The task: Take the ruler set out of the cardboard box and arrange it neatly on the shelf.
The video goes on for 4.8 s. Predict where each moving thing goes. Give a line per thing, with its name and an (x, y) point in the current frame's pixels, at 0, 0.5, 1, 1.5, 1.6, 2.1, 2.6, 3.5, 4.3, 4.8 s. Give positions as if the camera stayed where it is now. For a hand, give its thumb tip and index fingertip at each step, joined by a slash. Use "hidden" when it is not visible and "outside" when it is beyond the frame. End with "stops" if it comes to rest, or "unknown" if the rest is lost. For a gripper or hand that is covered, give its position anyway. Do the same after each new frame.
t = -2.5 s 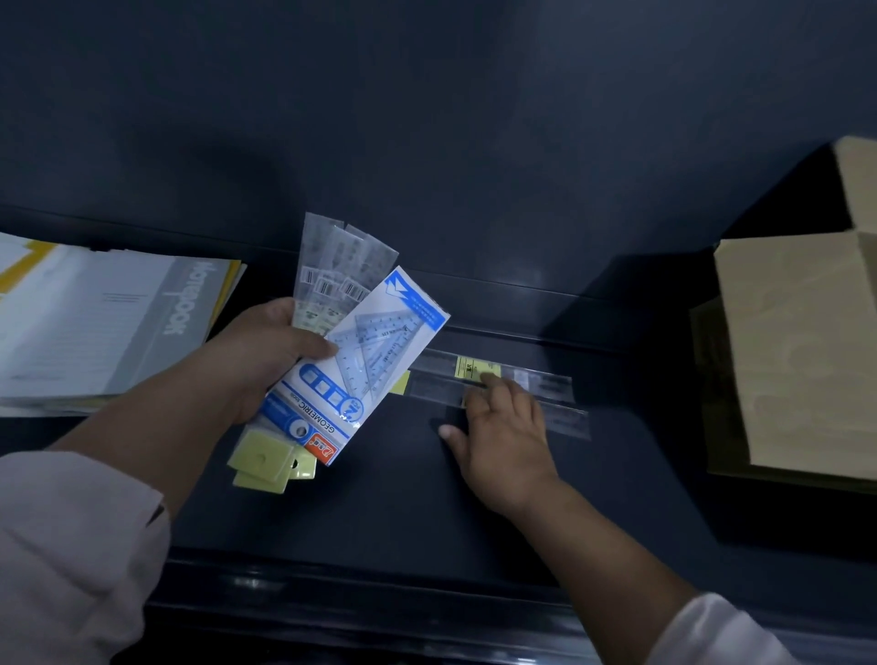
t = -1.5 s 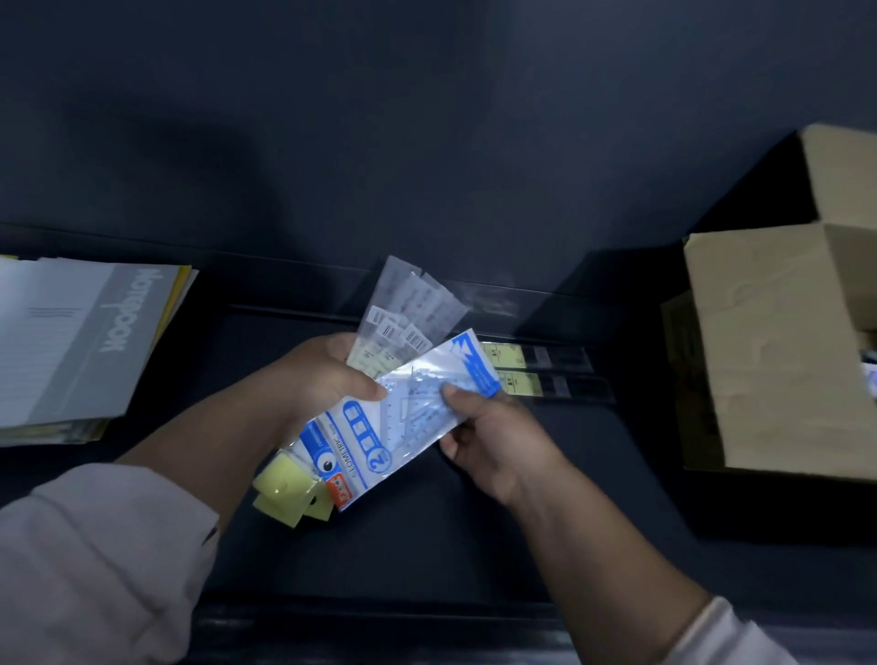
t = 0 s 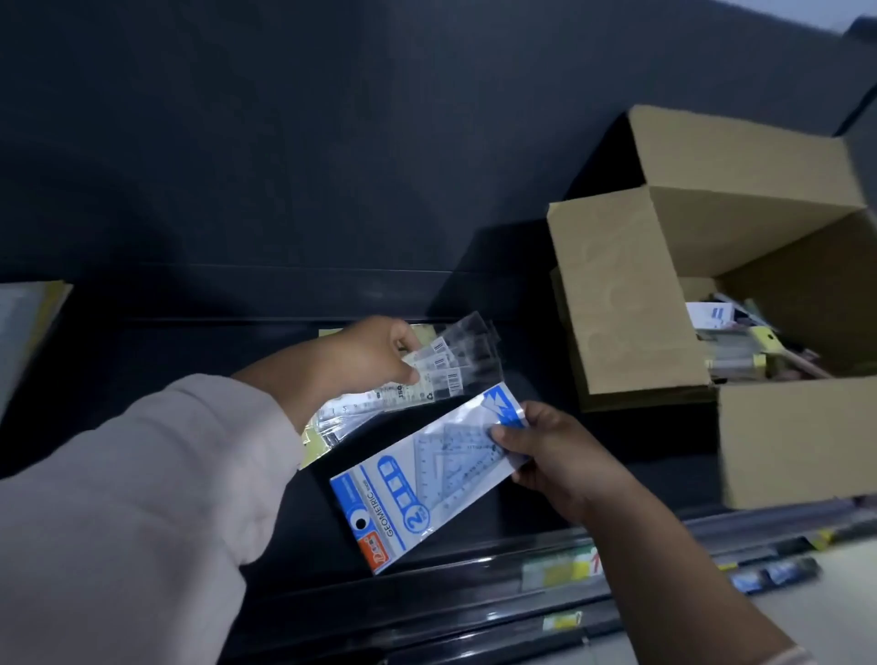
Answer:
blue set-square pack: (432, 474) (377, 431) (270, 391) (204, 362) (208, 357) (204, 351) stops
bunch of clear rulers with yellow tabs: (404, 385) (423, 391) (442, 397) (442, 397) (442, 397) (383, 425) (360, 389) (420, 388) (426, 401) (426, 401)
left hand: (422, 378)/(421, 351) (387, 417)/(386, 408) (240, 390)/(246, 376) (238, 406)/(225, 379) (237, 397)/(221, 380) (365, 434)/(343, 401) (361, 391)/(342, 377) (353, 383)/(346, 361) (521, 264)/(510, 208) (759, 294)/(738, 248)
right hand: (485, 430)/(487, 423) (437, 382)/(439, 379) (292, 370)/(298, 364) (310, 369)/(295, 373) (342, 386)/(324, 384) (388, 433)/(374, 398) (375, 409)/(357, 345) (445, 380)/(437, 384) (585, 337)/(560, 288) (756, 325)/(739, 278)

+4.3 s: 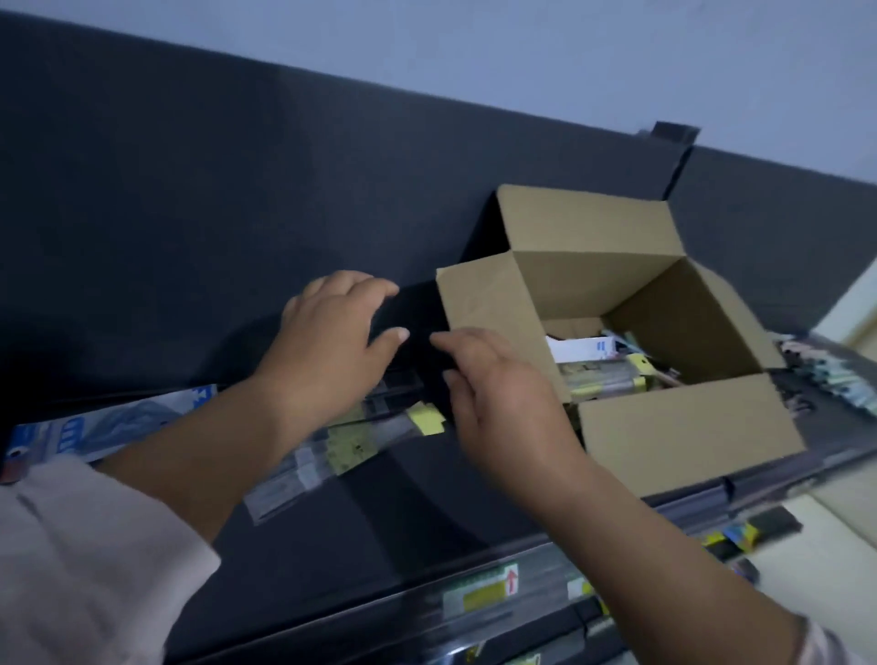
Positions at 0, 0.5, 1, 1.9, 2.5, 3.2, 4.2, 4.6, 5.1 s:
stack of blue set-square packs: hidden hidden hidden hidden (555, 353) (549, 345) (607, 261) (549, 230) (255, 303)
bunch of clear rulers with yellow tabs: hidden hidden hidden (556, 348) (569, 336) (572, 362) (647, 253) (606, 229) (359, 307)
left hand: (405, 320)/(396, 276) (601, 327)/(585, 293) (579, 340)/(561, 322) (578, 338)/(565, 324) (582, 343)/(562, 332) (577, 343)/(558, 322) (635, 276)/(588, 255) (566, 227)/(558, 207) (268, 285)/(257, 247)
right hand: (457, 374)/(437, 337) (612, 352)/(597, 315) (595, 395)/(579, 372) (588, 382)/(579, 368) (587, 373)/(584, 361) (596, 374)/(580, 367) (643, 269)/(611, 253) (587, 227)/(573, 206) (336, 280)/(305, 256)

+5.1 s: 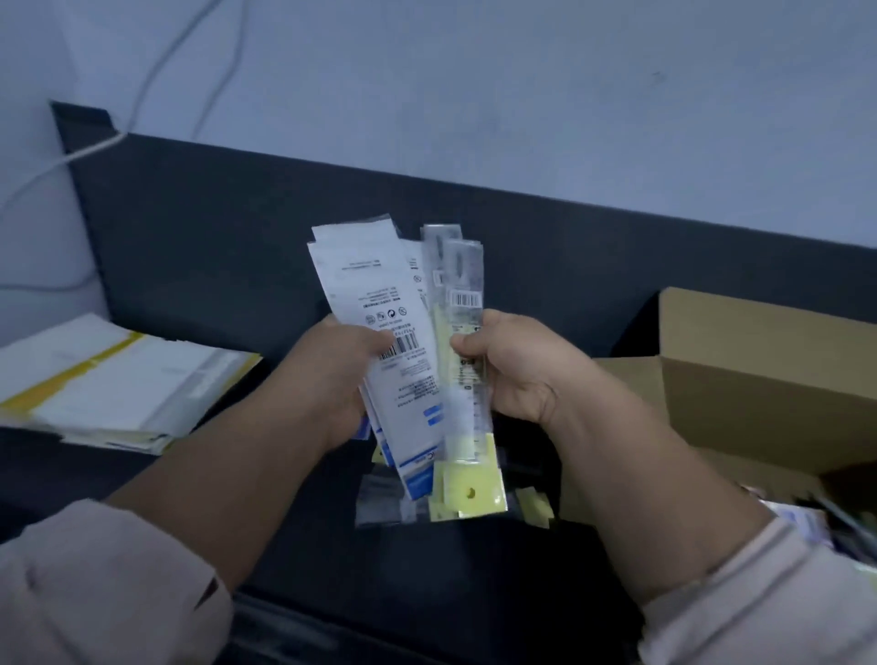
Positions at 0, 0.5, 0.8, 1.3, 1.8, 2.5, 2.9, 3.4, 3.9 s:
stack of blue set-square packs: (384, 350) (278, 429) (290, 438) (275, 412) (293, 434) (314, 441) (305, 441) (296, 435) (279, 435)
bunch of clear rulers with yellow tabs: (462, 373) (386, 477) (407, 494) (441, 521) (445, 558) (441, 560) (431, 566) (432, 577) (447, 530)
left hand: (394, 339)/(399, 311) (282, 428)/(294, 400) (288, 428)/(300, 402) (273, 404)/(283, 375) (292, 427)/(305, 402) (314, 435)/(328, 407) (304, 434)/(319, 406) (295, 428)/(311, 401) (275, 426)/(294, 397)
right hand: (450, 346)/(431, 324) (392, 470)/(386, 449) (416, 488)/(412, 466) (471, 572)/(439, 520) (431, 572)/(427, 519) (433, 561)/(421, 527) (419, 563)/(426, 533) (427, 597)/(432, 557) (437, 506)/(425, 496)

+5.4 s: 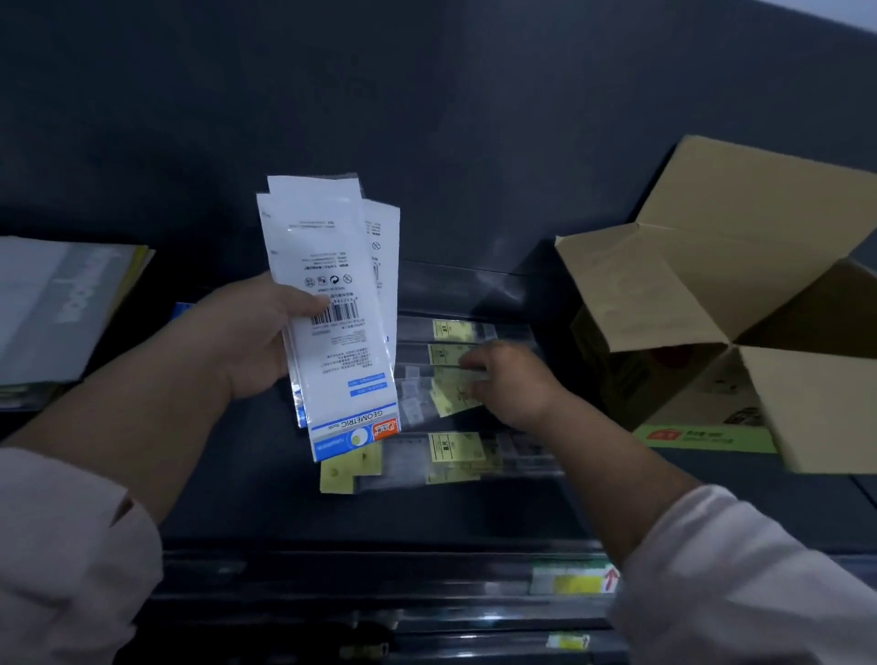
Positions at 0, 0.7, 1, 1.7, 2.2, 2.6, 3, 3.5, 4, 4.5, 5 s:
bunch of clear rulers with yellow tabs: (456, 391) (449, 394) (458, 374) (449, 378) (827, 446) stops
stack of blue set-square packs: (333, 315) (346, 346) (344, 340) (312, 308) (365, 295) (356, 379) (347, 368) (252, 338) (258, 356) (263, 356) (229, 347)
left hand: (328, 308)/(347, 281) (333, 340)/(348, 308) (331, 333)/(343, 301) (295, 318)/(310, 283) (294, 324)/(314, 309) (305, 360)/(328, 342) (285, 340)/(327, 365) (232, 353)/(254, 333) (205, 379)/(201, 395) (261, 362)/(250, 329) (459, 236)/(453, 181)
right hand: (470, 381)/(458, 356) (462, 410)/(452, 376) (490, 376)/(467, 364) (440, 372)/(445, 374) (454, 332)/(425, 361) (334, 376)/(323, 374) (333, 382)/(331, 363) (262, 384)/(262, 380) (282, 365)/(292, 349) (316, 351)/(315, 313) (490, 276)/(489, 221)

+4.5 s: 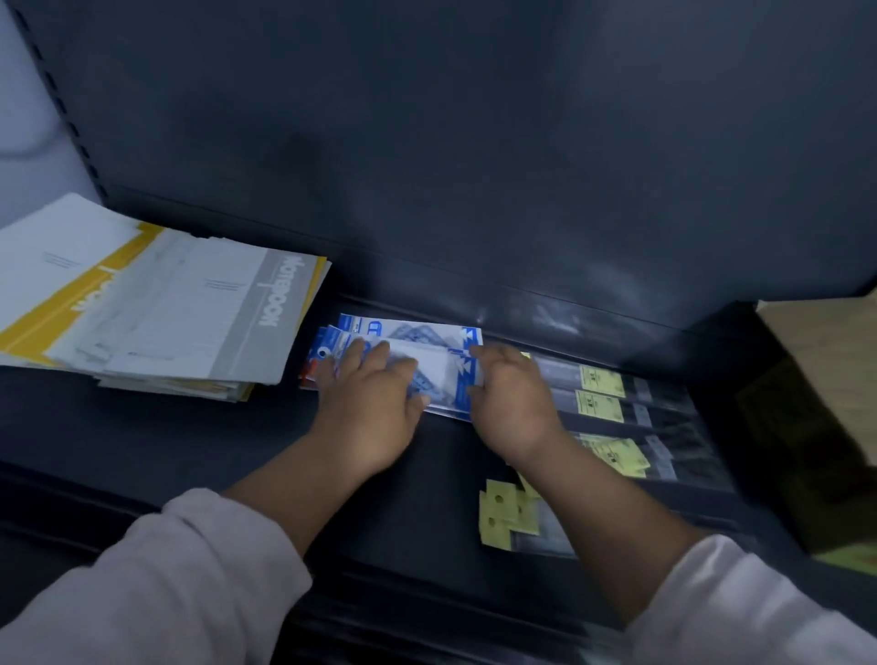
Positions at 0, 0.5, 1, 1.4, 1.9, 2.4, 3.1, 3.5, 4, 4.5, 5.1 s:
stack of blue set-square packs: (404, 373) (347, 350) stops
open cardboard box: (822, 425) (822, 425) (822, 425) outside outside outside outside outside outside outside outside
left hand: (424, 389)/(413, 351) (709, 306)/(697, 241) outside outside outside outside outside outside outside outside outside
right hand: (475, 385)/(474, 345) (740, 357)/(738, 291) outside outside outside outside outside outside outside outside outside

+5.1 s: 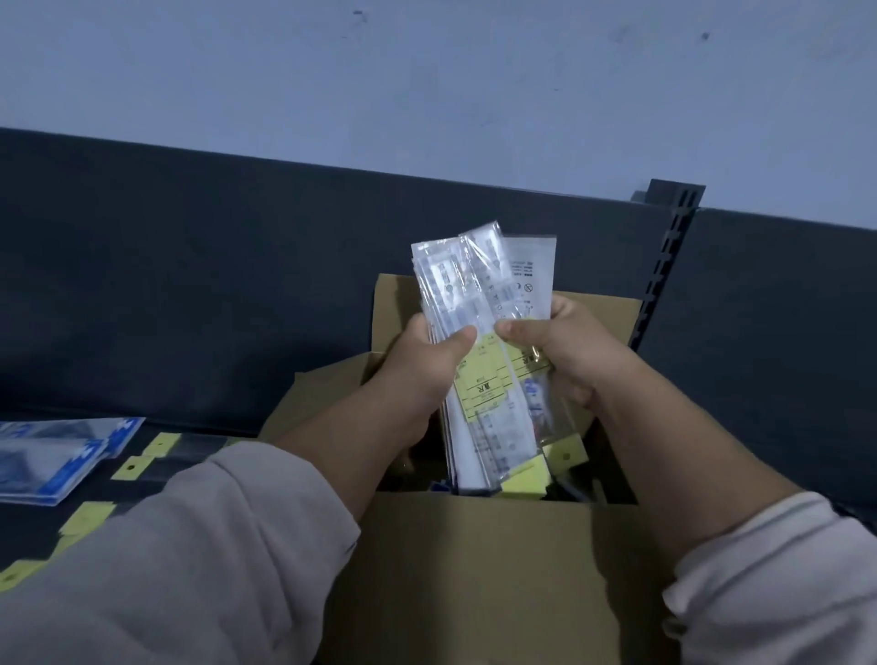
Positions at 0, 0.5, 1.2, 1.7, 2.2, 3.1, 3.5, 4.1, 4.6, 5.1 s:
thick stack of blue set-square packs: (480, 377) (305, 334) outside outside outside outside outside outside outside outside
bunch of wide clear rulers with yellow tabs: (493, 367) (300, 272) outside outside outside (169, 531) (113, 532) outside stops
left hand: (471, 319)/(461, 312) (283, 183)/(284, 188) outside outside outside outside outside outside outside outside
right hand: (493, 330)/(494, 313) (319, 216)/(322, 197) outside outside outside (161, 526)/(193, 528) (150, 543)/(144, 545) outside outside outside/(13, 472)

